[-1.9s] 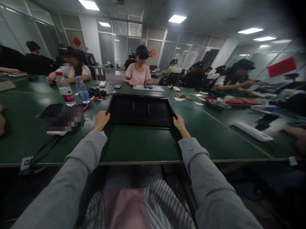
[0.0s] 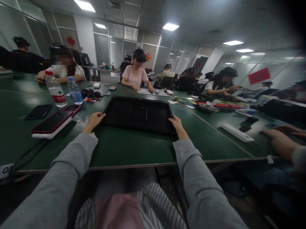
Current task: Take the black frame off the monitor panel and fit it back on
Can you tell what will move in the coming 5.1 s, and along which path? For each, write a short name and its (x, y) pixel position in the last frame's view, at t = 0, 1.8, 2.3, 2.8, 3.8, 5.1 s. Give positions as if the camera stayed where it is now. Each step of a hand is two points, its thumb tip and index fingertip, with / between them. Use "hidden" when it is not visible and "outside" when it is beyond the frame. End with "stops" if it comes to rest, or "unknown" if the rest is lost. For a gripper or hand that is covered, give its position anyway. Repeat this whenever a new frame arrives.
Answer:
black rectangular bezel frame: (138, 114) (203, 106) (165, 99) (142, 103) (136, 117) (136, 114)
black monitor panel: (138, 114) (197, 117) stops
left hand: (106, 114)/(104, 115) (103, 117)/(102, 117) (101, 115)/(101, 117) (104, 111)/(104, 112) (106, 118)/(104, 117) (118, 121)/(114, 120)
right hand: (167, 117)/(168, 111) (191, 118)/(203, 111) (179, 112)/(185, 104) (174, 113)/(179, 108) (167, 122)/(167, 118) (174, 119)/(174, 114)

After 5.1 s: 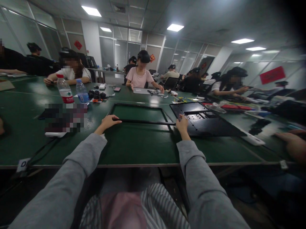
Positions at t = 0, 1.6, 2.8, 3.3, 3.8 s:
black rectangular bezel frame: (140, 114) (142, 95) (144, 113) stops
black monitor panel: (203, 118) (146, 113) stops
left hand: (122, 122)/(118, 120) (118, 113)/(114, 112) (122, 118)/(117, 122) (111, 116)/(111, 115) (111, 115)/(111, 113)

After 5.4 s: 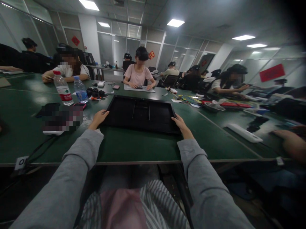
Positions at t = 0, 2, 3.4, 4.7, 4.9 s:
black monitor panel: (141, 114) hidden (198, 115) stops
left hand: (108, 112)/(107, 112) (105, 113)/(104, 113) (106, 113)/(106, 114) (121, 116)/(116, 112) (124, 123)/(121, 121)

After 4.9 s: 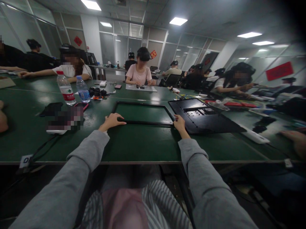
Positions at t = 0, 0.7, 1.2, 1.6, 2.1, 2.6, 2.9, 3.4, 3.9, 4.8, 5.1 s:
black rectangular bezel frame: (143, 114) (143, 113) (144, 106) (142, 96) (145, 95) (143, 107) (143, 108) (143, 110) stops
black monitor panel: (202, 115) (202, 115) (202, 114) (190, 110) (165, 110) (143, 110) (143, 109) (143, 110) stops
left hand: (126, 123)/(123, 120) (125, 121)/(122, 120) (125, 116)/(121, 116) (122, 111)/(117, 111) (122, 112)/(118, 111) (122, 117)/(119, 115) (123, 119)/(119, 117) (120, 113)/(116, 110) (113, 112)/(113, 112) (112, 114)/(112, 112) (112, 113)/(110, 112)
right hand: (175, 122)/(174, 116) (180, 118)/(182, 112) (203, 128)/(218, 128) (190, 122)/(207, 121) unknown

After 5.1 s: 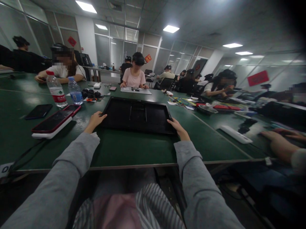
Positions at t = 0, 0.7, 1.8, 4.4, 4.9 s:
black rectangular bezel frame: (137, 114) (153, 113) hidden (137, 118) (137, 117)
black monitor panel: (137, 114) (153, 113) hidden (195, 118) (195, 118)
left hand: (106, 115)/(103, 115) (103, 114)/(102, 113) (103, 116)/(102, 116) (116, 118)/(112, 115) (119, 124)/(114, 122)
right hand: (166, 119)/(167, 117) (175, 118)/(178, 114) unknown

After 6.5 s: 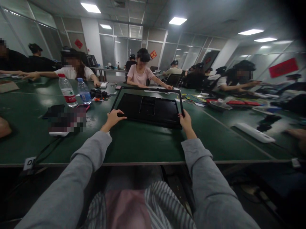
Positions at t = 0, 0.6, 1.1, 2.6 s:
black rectangular bezel frame: (148, 106) (148, 111) (144, 111) (142, 110)
left hand: (126, 117)/(124, 115) (128, 118)/(123, 120) (113, 114)/(112, 113) (112, 112)/(107, 108)

